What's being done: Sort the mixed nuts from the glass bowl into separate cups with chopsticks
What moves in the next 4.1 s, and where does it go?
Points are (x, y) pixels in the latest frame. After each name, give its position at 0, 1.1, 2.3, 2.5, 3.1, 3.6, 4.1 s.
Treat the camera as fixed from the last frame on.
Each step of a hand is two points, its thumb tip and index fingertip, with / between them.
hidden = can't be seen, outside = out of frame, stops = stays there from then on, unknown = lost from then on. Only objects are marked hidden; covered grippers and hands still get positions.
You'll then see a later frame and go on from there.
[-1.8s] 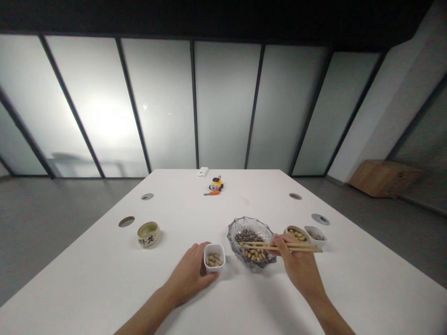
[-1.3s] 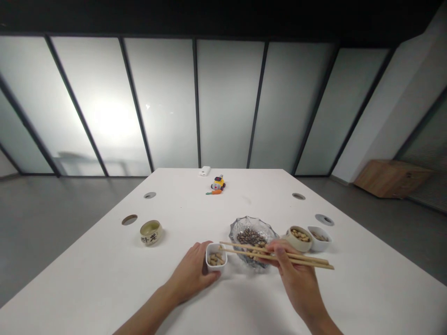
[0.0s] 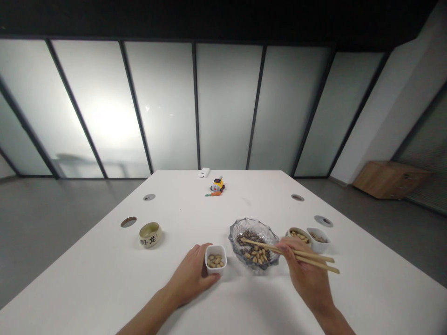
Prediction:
pair of wooden chopsticks: (288, 253) (286, 251) (293, 249) (291, 251) (292, 251) (272, 250) (271, 250)
right hand: (280, 243)/(276, 250) (277, 240)/(275, 251) (284, 240)/(279, 244) (281, 241)/(277, 247) (282, 242)/(277, 245) (265, 249)/(260, 247) (264, 248)/(259, 248)

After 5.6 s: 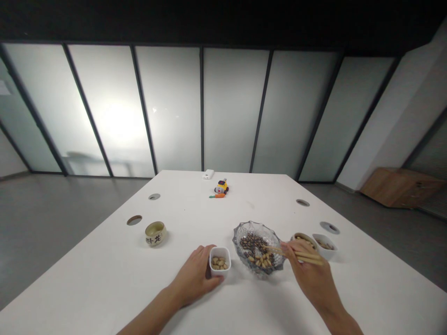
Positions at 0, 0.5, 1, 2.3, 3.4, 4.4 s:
pair of wooden chopsticks: (294, 253) (302, 259) (304, 264) (311, 269) (296, 259) (301, 257)
right hand: (282, 246)/(281, 253) (295, 248)/(286, 250) (292, 254)/(288, 257) (308, 258)/(295, 261) (291, 249)/(289, 258) (293, 248)/(289, 252)

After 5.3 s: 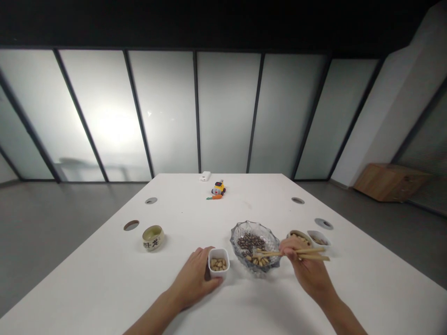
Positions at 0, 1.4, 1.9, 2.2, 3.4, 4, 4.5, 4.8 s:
pair of wooden chopsticks: (291, 254) (297, 249) (275, 268) (289, 253) (287, 256) (290, 258) (292, 269) (283, 262)
right hand: (286, 248)/(282, 258) (290, 242)/(286, 249) (274, 262)/(266, 268) (282, 248)/(278, 252) (278, 247)/(280, 259) (283, 251)/(278, 256) (289, 266)/(277, 266) (276, 257)/(273, 267)

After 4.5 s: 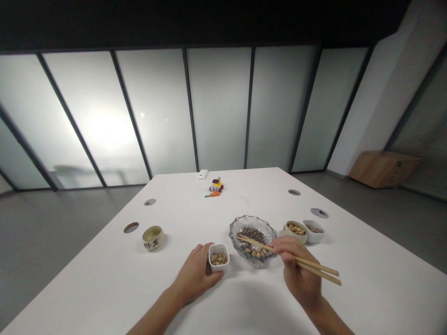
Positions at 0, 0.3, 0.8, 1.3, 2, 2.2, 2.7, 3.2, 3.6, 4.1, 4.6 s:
pair of wooden chopsticks: (286, 257) (279, 251) (276, 252) (286, 251) (275, 251) (276, 252) (281, 267) (273, 238) (291, 239) (292, 238) (287, 242)
right hand: (283, 254)/(273, 255) (272, 247)/(270, 257) (269, 244)/(271, 257) (279, 243)/(271, 249) (266, 243)/(267, 256) (268, 243)/(266, 254) (276, 271)/(266, 262) (263, 232)/(263, 245) (285, 224)/(284, 242) (286, 231)/(283, 242) (276, 234)/(277, 249)

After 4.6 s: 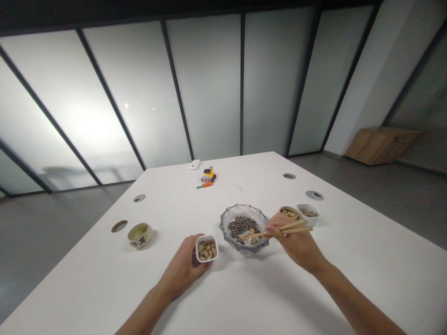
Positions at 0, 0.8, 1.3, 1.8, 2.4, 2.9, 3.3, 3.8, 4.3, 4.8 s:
pair of wooden chopsticks: (277, 231) (273, 233) (271, 236) (274, 234) (283, 231) (278, 232) (279, 235) (289, 227) (287, 225) (282, 227)
right hand: (265, 223)/(267, 239) (263, 229)/(264, 237) (257, 232)/(257, 239) (264, 229)/(261, 236) (269, 228)/(269, 235) (266, 230)/(269, 236) (270, 229)/(266, 237) (279, 220)/(273, 226) (277, 216)/(278, 227) (267, 224)/(272, 232)

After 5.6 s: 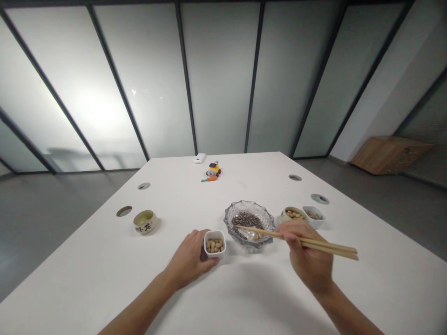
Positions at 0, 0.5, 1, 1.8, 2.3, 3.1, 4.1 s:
pair of wooden chopsticks: (293, 239) (288, 234) (284, 237) (295, 243) (283, 236) (273, 248) (296, 297)
small white square cup of peanuts: (214, 244) (213, 245) (214, 244) (216, 247) (216, 247) (216, 246) (253, 269)
left hand: (214, 260)/(214, 240) (213, 259)/(213, 239) (213, 260)/(212, 239) (214, 263)/(216, 242) (215, 262)/(215, 241) (214, 262)/(216, 243) (234, 291)/(234, 260)
right hand: (286, 231)/(277, 238) (274, 225)/(274, 236) (269, 230)/(275, 242) (286, 241)/(276, 238) (268, 232)/(273, 240) (266, 247)/(259, 249) (248, 277)/(248, 248)

